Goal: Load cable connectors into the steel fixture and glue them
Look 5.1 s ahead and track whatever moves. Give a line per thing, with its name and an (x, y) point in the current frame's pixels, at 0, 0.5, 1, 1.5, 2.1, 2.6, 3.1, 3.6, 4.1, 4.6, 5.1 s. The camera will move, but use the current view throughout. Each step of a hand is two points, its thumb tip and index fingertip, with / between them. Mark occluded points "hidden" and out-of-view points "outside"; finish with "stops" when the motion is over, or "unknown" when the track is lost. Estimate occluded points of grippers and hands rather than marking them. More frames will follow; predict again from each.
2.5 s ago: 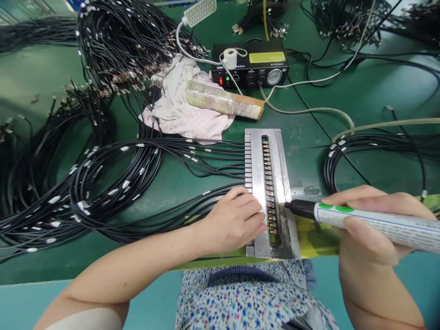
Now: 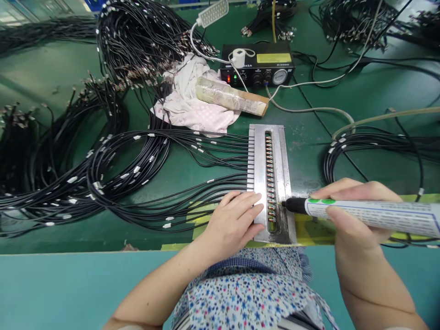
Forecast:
glue syringe with white label: (375, 214) (375, 216) (390, 222) (377, 221) (378, 221) (379, 222) (380, 224) (381, 226) (375, 225) stops
left hand: (264, 225)/(265, 208) (264, 224)/(265, 207) (267, 230)/(268, 222) (265, 227)/(267, 222) (264, 226)/(268, 222) (264, 225)/(267, 221) (265, 226)/(267, 222) (267, 231)/(267, 228) stops
right hand: (323, 207)/(335, 198) (321, 207)/(335, 199) (340, 215)/(353, 204) (323, 212)/(335, 205) (323, 215)/(335, 205) (323, 215)/(334, 205) unknown

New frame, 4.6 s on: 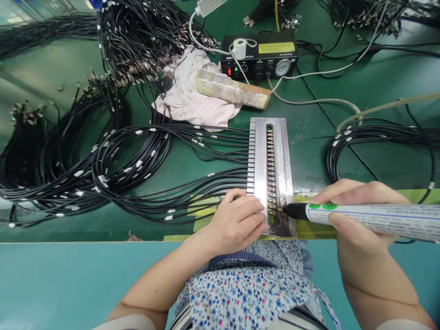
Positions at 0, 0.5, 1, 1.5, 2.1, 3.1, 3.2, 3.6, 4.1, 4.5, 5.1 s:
glue syringe with white label: (378, 218) (379, 217) (392, 219) (384, 221) (378, 222) (378, 221) (378, 221) (381, 221) (438, 171) outside outside
taped cardboard tube: (233, 90) (233, 90) (233, 90) (233, 90) (233, 90) (233, 90) (233, 90) (233, 90) (233, 90) (239, 90) (288, 85)
left hand: (267, 224)/(268, 220) (266, 223)/(268, 220) (267, 228)/(267, 223) (266, 229)/(268, 226) (266, 229)/(267, 225) (265, 229)/(267, 225) (265, 229)/(268, 225) (265, 228)/(267, 225) (249, 200)/(256, 191) (242, 97)/(254, 78) (274, 98)/(300, 62)
right hand: (327, 214)/(338, 201) (327, 213)/(337, 201) (352, 213)/(366, 201) (329, 216)/(338, 205) (325, 218)/(334, 206) (327, 218)/(336, 207) (327, 218)/(337, 206) (329, 217)/(340, 205) unknown

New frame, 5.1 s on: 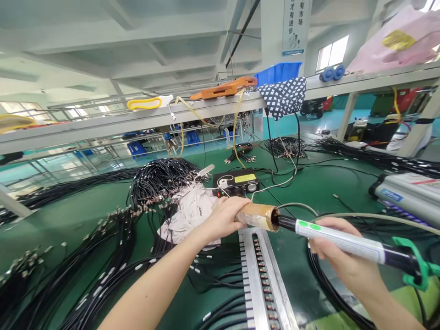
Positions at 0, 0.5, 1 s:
glue syringe with white label: (340, 240) (295, 241) (275, 208)
taped cardboard tube: (251, 214) (254, 193) (253, 178)
left hand: (245, 224)/(252, 204) (247, 197)/(262, 191) (249, 182)/(261, 180)
right hand: (317, 237)/(320, 225) (289, 231)/(280, 231) (272, 203)/(267, 204)

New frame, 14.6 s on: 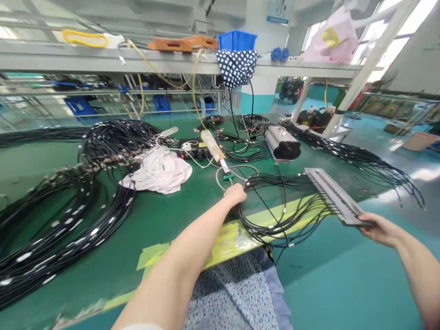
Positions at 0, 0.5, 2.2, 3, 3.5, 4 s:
slotted steel fixture: (318, 197) (298, 220) (215, 218) stops
looped bundle of black cables: (278, 209) (145, 221) (118, 244) (152, 237) stops
steel cover plate with long slot: (320, 194) (298, 222) (193, 202) (204, 163) (191, 157) (191, 157)
left hand: (247, 189)/(243, 187) (97, 166)/(84, 166) (56, 183)/(72, 186) (184, 191)/(185, 194) (184, 189)/(185, 192) (101, 218)/(92, 221)

